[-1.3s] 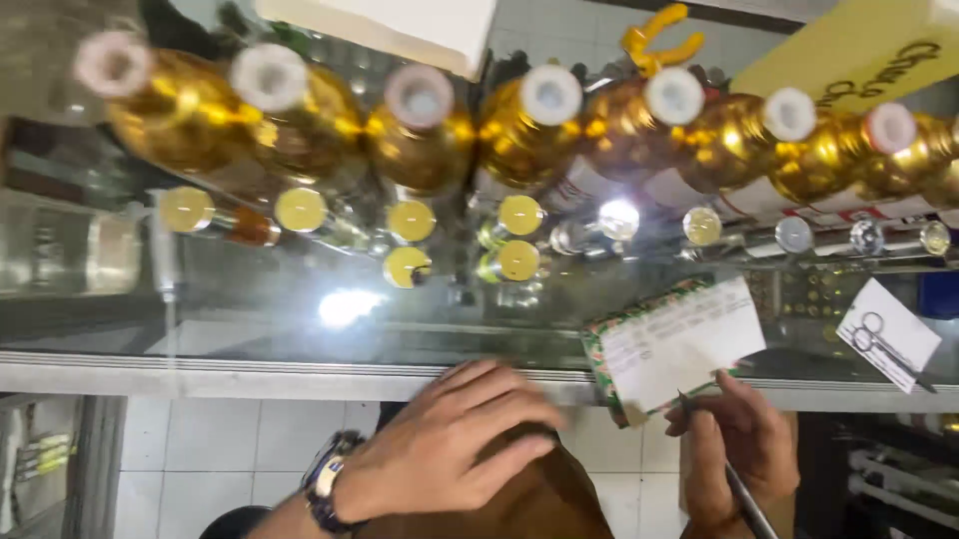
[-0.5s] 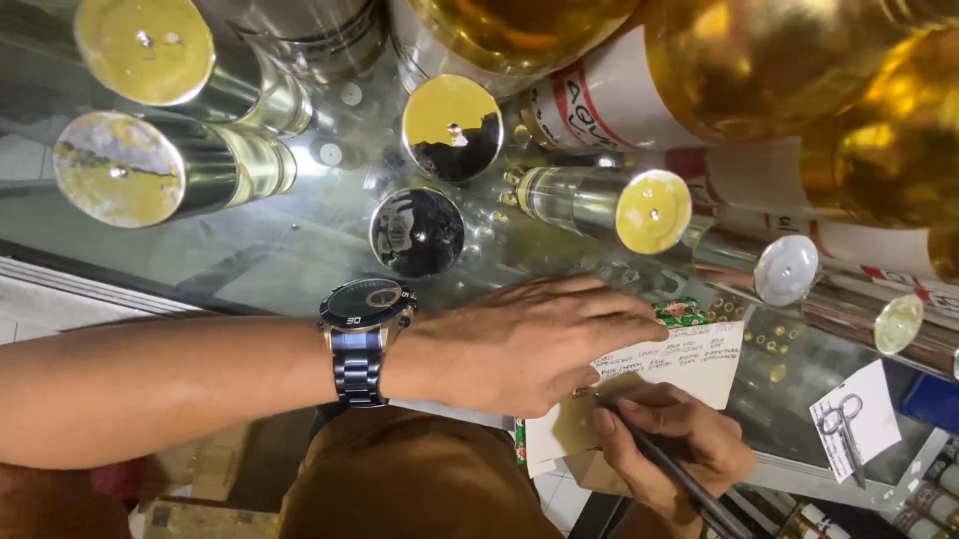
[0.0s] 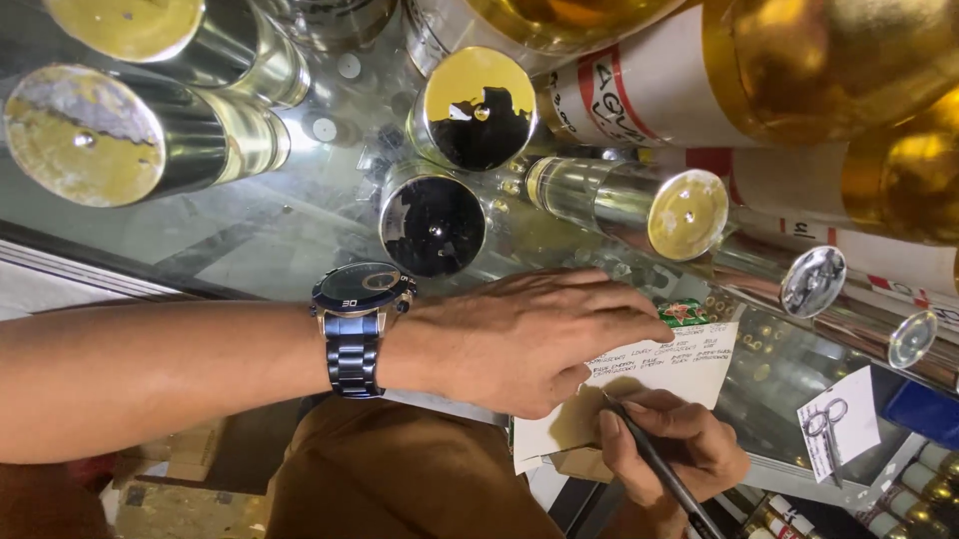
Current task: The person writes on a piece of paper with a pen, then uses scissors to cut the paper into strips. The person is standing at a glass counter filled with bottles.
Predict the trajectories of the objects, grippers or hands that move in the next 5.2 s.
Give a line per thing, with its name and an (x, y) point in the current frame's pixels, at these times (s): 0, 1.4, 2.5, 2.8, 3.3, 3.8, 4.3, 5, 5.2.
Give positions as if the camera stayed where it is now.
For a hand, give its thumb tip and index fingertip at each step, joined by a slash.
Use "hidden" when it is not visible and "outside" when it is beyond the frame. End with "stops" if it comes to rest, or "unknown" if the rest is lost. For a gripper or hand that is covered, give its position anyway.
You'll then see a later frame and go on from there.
right hand: (604, 414)/(632, 421) (606, 401)/(625, 424) (605, 395)/(619, 417) (608, 397)/(629, 423) (611, 394)/(630, 427) stops

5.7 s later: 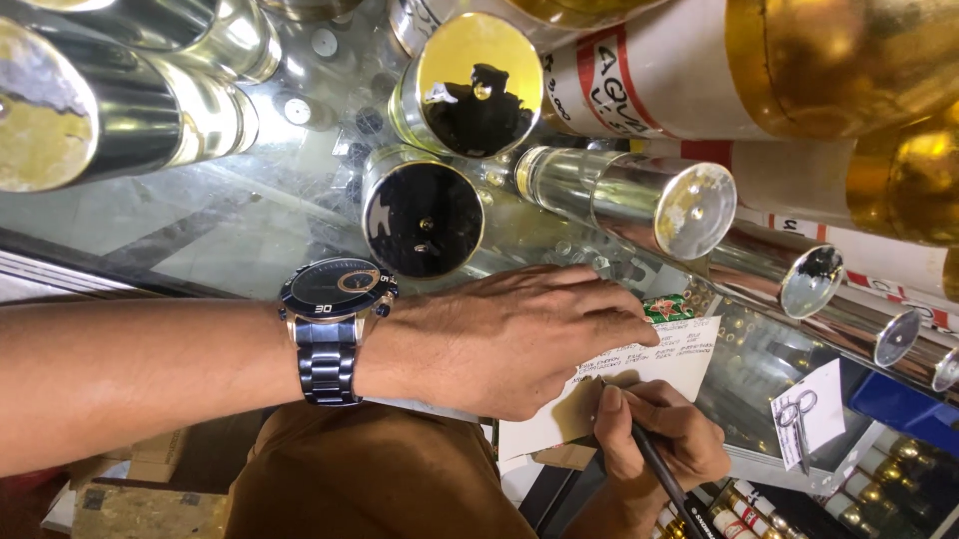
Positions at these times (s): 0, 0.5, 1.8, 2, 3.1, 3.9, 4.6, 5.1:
black pen: (652, 458) (649, 458) (657, 458) (655, 457) (645, 465) (627, 464) stops
left hand: (569, 360)/(648, 345) (567, 358)/(648, 347) (577, 361)/(648, 344) (570, 357)/(645, 345) (554, 349)/(644, 348) (570, 438)/(650, 346) (574, 407)/(643, 352) (574, 424)/(644, 346)
right hand: (613, 388)/(631, 423) (608, 389)/(629, 424) (620, 386)/(639, 434) (615, 382)/(637, 426) (595, 410)/(619, 421) (588, 404)/(599, 422) (592, 403)/(606, 429) (592, 401)/(606, 427)

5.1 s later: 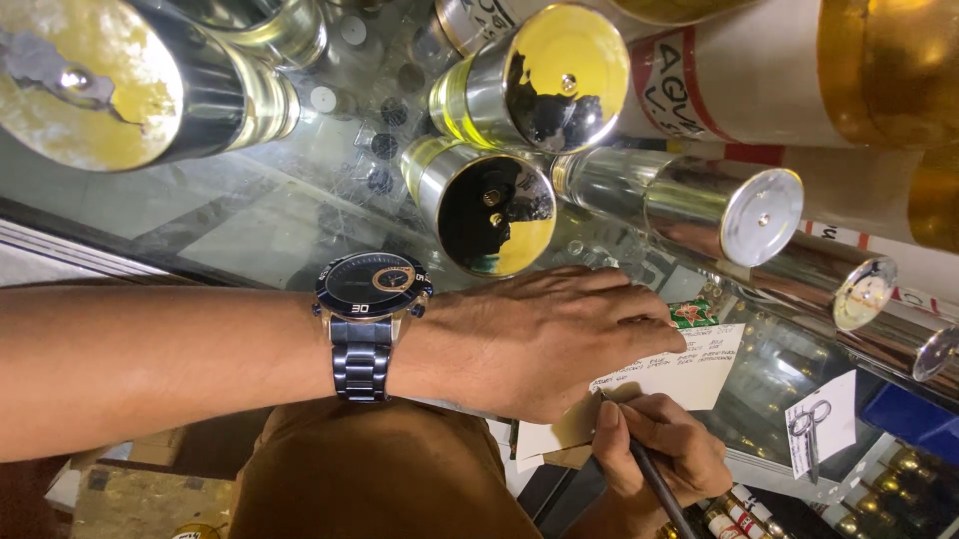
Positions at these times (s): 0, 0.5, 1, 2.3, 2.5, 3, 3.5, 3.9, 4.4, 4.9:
black pen: (649, 467) (650, 467) (651, 465) (663, 477) (662, 476) (670, 470) stops
left hand: (597, 427)/(672, 352) (593, 366)/(664, 362) (587, 355)/(668, 354) stops
right hand: (614, 404)/(625, 431) (615, 403)/(628, 426) (618, 401)/(632, 435) (631, 412)/(649, 442) (610, 433)/(636, 424) (625, 405)/(647, 428) (621, 402)/(640, 426) (619, 402)/(638, 426) (625, 397)/(644, 428) (627, 402)/(648, 432)

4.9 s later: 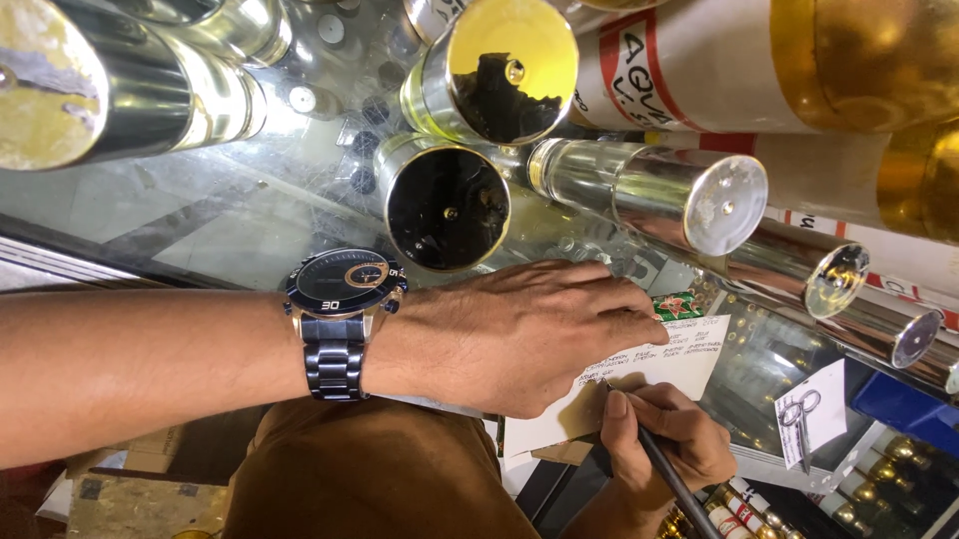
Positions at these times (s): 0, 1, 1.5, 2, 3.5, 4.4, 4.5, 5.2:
black pen: (662, 463) (664, 459) (665, 460) (668, 458) (658, 466) (640, 466) stops
white paper sheet with handwriting: (613, 379) (617, 378) (618, 378) (620, 377) (571, 394) stops
left hand: (568, 349)/(653, 348) (578, 353)/(658, 345) (585, 359)/(661, 340) (583, 353)/(659, 343) (576, 350)/(675, 334) (575, 348)/(666, 337) (575, 350)/(670, 333) (564, 356)/(671, 336)
right hand: (618, 396)/(639, 425) (621, 390)/(642, 423) (621, 391)/(639, 424) (626, 387)/(650, 428) (601, 408)/(632, 419) (597, 403)/(612, 424) stops

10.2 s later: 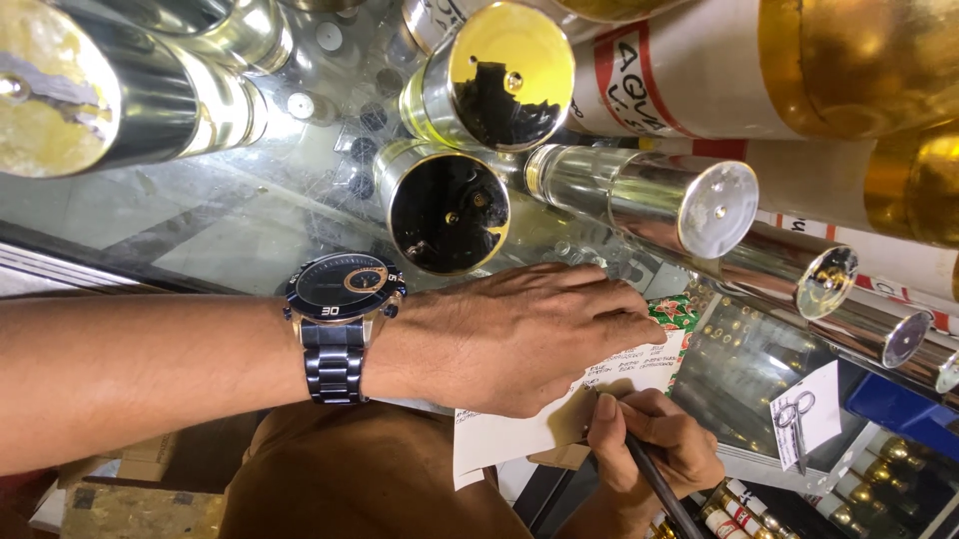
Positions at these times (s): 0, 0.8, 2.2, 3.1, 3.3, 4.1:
black pen: (649, 467) (668, 498) outside outside (651, 529) (622, 507)
white paper sheet with handwriting: (566, 397) (578, 410) (572, 507) (585, 420) (590, 414) (593, 400)
left hand: (572, 353)/(655, 346) (576, 368)/(663, 346) outside (598, 386)/(635, 401) (612, 398)/(628, 384) (588, 365)/(632, 373)
right hand: (610, 398)/(628, 435) (632, 419)/(647, 448) outside (652, 465)/(671, 468) (603, 464)/(621, 469) (562, 438)/(578, 445)

